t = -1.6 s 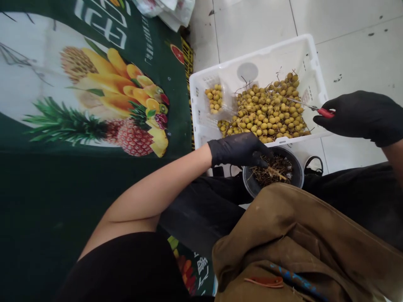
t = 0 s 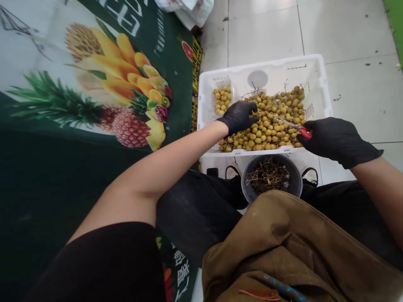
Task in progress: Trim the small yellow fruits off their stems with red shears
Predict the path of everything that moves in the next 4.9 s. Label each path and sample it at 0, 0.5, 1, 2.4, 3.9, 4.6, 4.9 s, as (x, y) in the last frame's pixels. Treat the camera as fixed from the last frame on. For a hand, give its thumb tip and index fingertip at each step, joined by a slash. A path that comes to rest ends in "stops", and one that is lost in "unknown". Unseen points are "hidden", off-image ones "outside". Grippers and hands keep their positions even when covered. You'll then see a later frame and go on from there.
red-handled shears: (298, 128) (296, 119) (292, 123) (323, 111) (323, 111) (332, 112) (323, 126)
small fruit sprig: (255, 114) (254, 108) (262, 107) hidden hidden hidden hidden
branched fruit stem: hidden hidden hidden hidden hidden (288, 122) (291, 114)
left hand: (256, 120)/(256, 113) (249, 111)/(250, 113) (259, 109)/(258, 113) (269, 114)/(270, 116) (274, 136)/(282, 136) (285, 123)/(279, 127) (291, 115)/(278, 116)
right hand: (301, 134)/(306, 139) (301, 125)/(306, 124) (298, 127)/(303, 130) (327, 119)/(328, 117) (324, 121)/(323, 120) (332, 123)/(333, 126) (329, 131)/(327, 133)

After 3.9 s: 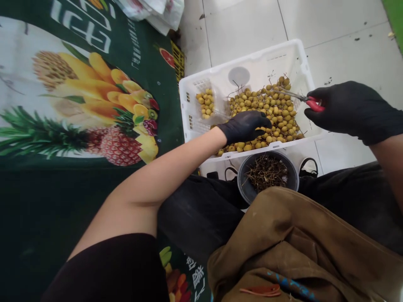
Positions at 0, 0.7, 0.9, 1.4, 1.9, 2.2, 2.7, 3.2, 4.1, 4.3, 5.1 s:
red-handled shears: (307, 100) (317, 99) (310, 115) (300, 116) (320, 117) (322, 105) (316, 103) (308, 103) (292, 118) (289, 123) (299, 115)
branched fruit stem: hidden (276, 115) (276, 108) (264, 97) (265, 160) hidden hidden hidden hidden hidden hidden
small fruit sprig: hidden hidden hidden hidden hidden hidden hidden (264, 105) (278, 109) (267, 100) hidden
left hand: (263, 133)/(271, 131) (273, 117)/(268, 122) (275, 108)/(263, 112) (276, 90)/(264, 96) (269, 140)/(263, 146) (264, 143)/(267, 145) (262, 120)/(263, 121) (258, 111)/(262, 112) (274, 110)/(274, 112) (263, 103)/(264, 102) (253, 102)/(260, 101)
right hand: (309, 110)/(310, 109) (318, 110)/(321, 113) (316, 120)/(315, 121) (305, 124)/(307, 125) (317, 124)/(330, 129) (319, 116)/(332, 123) (315, 112)/(316, 118) (305, 112)/(310, 118) (304, 118)/(304, 121) (298, 123)/(301, 125) (306, 119)/(307, 121)

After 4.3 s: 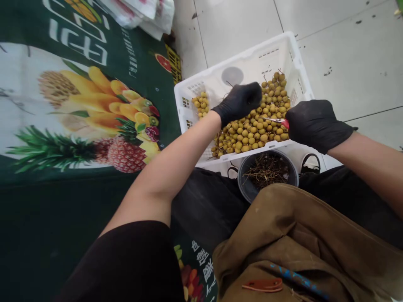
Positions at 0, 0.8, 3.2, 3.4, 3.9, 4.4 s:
red-handled shears: (283, 122) (293, 113) (310, 112) (306, 108) (307, 112) (314, 101)
long curved fruit stem: hidden hidden hidden (272, 126) (272, 117) (271, 147)
left hand: (257, 102)/(258, 101) (249, 101)/(256, 99) (266, 158)/(274, 159) (269, 132)/(272, 131) (269, 119)/(268, 120) (273, 128)/(270, 129)
right hand: (291, 121)/(296, 123) (300, 116)/(302, 118) (312, 122)/(317, 120) (309, 118)/(313, 114) (305, 121)/(311, 118) (311, 112)/(320, 106)

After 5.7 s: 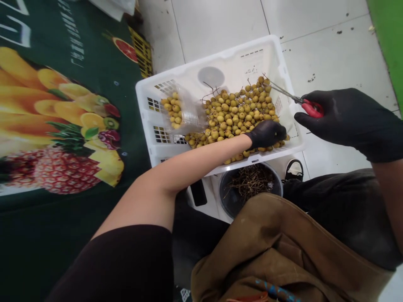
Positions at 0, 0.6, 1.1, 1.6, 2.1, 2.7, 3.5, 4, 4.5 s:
red-handled shears: (300, 101) (269, 132) (259, 147) (262, 140) (278, 126) (278, 130) (271, 140) (265, 138) (257, 144)
short fruit stem: hidden (223, 130) (230, 135) (220, 121) (234, 177) hidden hidden hidden hidden
thin fruit twig: hidden hidden hidden hidden hidden (242, 142) (230, 131) (222, 122) (219, 119)
right hand: (295, 115)/(298, 108) (284, 135)/(278, 130) (273, 149)/(274, 151) (273, 143)/(273, 141) (283, 132)/(288, 136) (285, 138)/(289, 140) (279, 143)/(279, 138) (274, 145)/(276, 142) (267, 146)/(272, 147)

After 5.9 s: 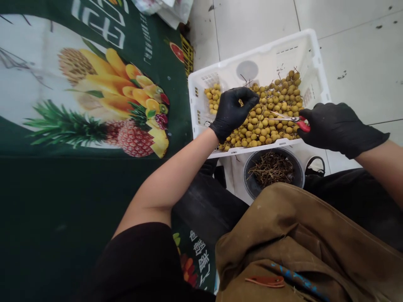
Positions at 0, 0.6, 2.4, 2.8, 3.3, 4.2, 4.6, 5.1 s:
red-handled shears: (297, 120) (326, 92) (291, 104) (292, 105) (291, 108) (292, 105) (292, 115) (291, 117)
thin fruit twig: (259, 101) (277, 154) hidden hidden hidden hidden hidden hidden
dark fruit twig: hidden hidden hidden hidden (254, 91) (279, 96) (280, 108) (265, 93)
left hand: (262, 97)/(256, 100) (279, 156)/(281, 154) unknown
right hand: (305, 126)/(305, 124) (323, 102)/(328, 99) (298, 112)/(298, 113) (299, 112)/(298, 113) (297, 115)/(297, 115) (302, 110)/(302, 109) (303, 116)/(305, 119) (298, 120)/(301, 122)

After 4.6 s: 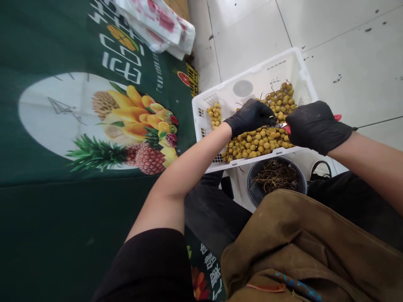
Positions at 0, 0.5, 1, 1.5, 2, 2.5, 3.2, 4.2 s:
red-handled shears: (284, 126) (284, 128) (297, 131) (291, 125) (282, 130) (294, 132) (292, 137) (291, 139)
dark fruit twig: (273, 120) (257, 108) hidden hidden hidden hidden hidden hidden
slender fruit stem: hidden hidden (272, 129) (268, 119) (258, 115) (237, 165) hidden hidden
left hand: (275, 122)/(271, 122) (260, 113)/(253, 116) (271, 132)/(270, 131) (271, 126)/(259, 131) (268, 128)/(253, 134) (247, 162)/(243, 165) (235, 139)/(233, 143) unknown
right hand: (293, 127)/(297, 128) (290, 130)/(294, 131) (301, 133)/(309, 137) (302, 125)/(305, 125) (294, 129)/(296, 132) (301, 138)/(306, 139) (294, 141)/(299, 141) (293, 143)/(298, 140)

